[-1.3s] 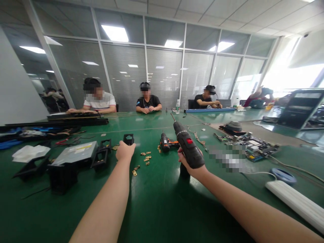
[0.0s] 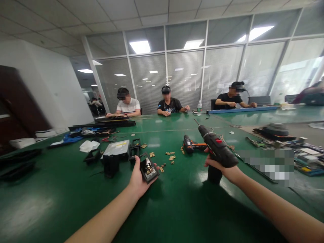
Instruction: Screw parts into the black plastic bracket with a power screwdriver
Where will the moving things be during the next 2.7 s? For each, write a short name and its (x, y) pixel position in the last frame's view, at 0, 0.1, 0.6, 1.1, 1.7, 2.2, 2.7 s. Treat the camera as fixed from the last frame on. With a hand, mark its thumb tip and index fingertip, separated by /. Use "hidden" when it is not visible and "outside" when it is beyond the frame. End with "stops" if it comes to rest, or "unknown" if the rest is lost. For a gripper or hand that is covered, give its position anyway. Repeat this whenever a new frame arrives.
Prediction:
black power screwdriver with red switch: (218, 150) (219, 148) (213, 156) (204, 179) (210, 187) hidden hidden
left hand: (139, 156)/(151, 161) (138, 156)/(150, 161) (139, 156)/(149, 161) (149, 156)/(152, 161) (152, 160)/(151, 164) (142, 159)/(148, 163) (139, 158)/(148, 161)
right hand: (205, 160)/(206, 152) (206, 158)/(207, 151) (200, 167)/(200, 160) (189, 192)/(188, 185) (191, 196)/(188, 188) unknown

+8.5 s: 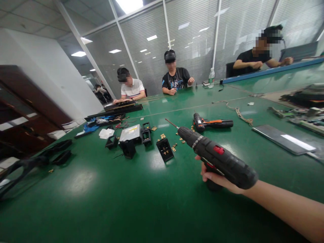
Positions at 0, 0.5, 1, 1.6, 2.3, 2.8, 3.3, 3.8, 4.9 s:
black power screwdriver with red switch: (216, 157) (213, 155) (210, 151) (211, 154) (212, 157) (215, 167) (208, 175) (205, 173) (198, 185)
right hand: (201, 175)/(194, 158) (202, 174)/(195, 158) (200, 173)/(195, 158) (203, 180)/(198, 164) (202, 178)/(196, 162) (203, 184)/(202, 173) (203, 199)/(212, 193) (208, 199)/(213, 193) (205, 213)/(204, 201)

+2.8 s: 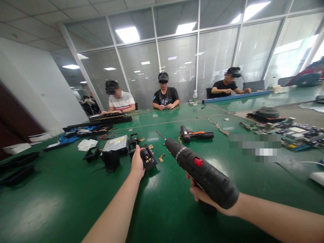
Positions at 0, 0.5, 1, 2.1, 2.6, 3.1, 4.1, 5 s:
black power screwdriver with red switch: (199, 173) (192, 180) (190, 178) (183, 192) (175, 205) (180, 194) (179, 191) (181, 185)
right hand: (188, 192)/(188, 181) (188, 206)/(197, 199) (193, 206)/(197, 199) (189, 222)/(189, 208) (191, 233)/(187, 216) (193, 223)/(189, 210) (189, 221)/(181, 207) (189, 214)/(188, 204)

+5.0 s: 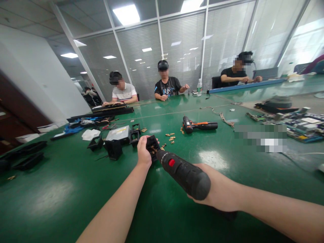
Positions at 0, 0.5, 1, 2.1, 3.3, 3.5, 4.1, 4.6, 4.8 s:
black power screwdriver with red switch: (181, 173) (182, 170) (184, 165) stops
left hand: (145, 136)/(150, 138) (146, 136)/(150, 138) (150, 136)/(153, 140) (156, 152)/(158, 140) (157, 155)/(161, 144) stops
right hand: (188, 199)/(188, 190) (193, 198)/(191, 187) (191, 189)/(189, 181) (185, 189)/(185, 178) (196, 192)/(188, 182) (196, 193)/(187, 181) stops

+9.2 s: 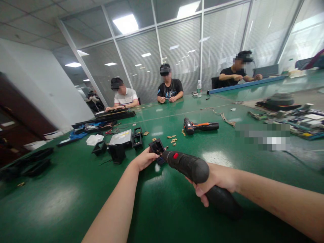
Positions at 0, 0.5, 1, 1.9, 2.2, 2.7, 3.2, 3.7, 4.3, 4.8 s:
left hand: (160, 157)/(162, 147) (160, 158)/(163, 148) (160, 157)/(162, 147) (160, 157)/(162, 147) (159, 158)/(162, 147) (159, 157)/(162, 147) (159, 157)/(162, 147) (160, 157)/(161, 147) (160, 153)/(162, 147) (158, 148)/(163, 146)
right hand: (198, 199)/(192, 185) (198, 198)/(190, 186) (197, 198)/(189, 186) (198, 198)/(189, 187) (198, 197)/(188, 186) (197, 198)/(187, 186) (197, 198)/(191, 186) (197, 200)/(195, 189) (196, 202)/(197, 193) (196, 201)/(196, 192)

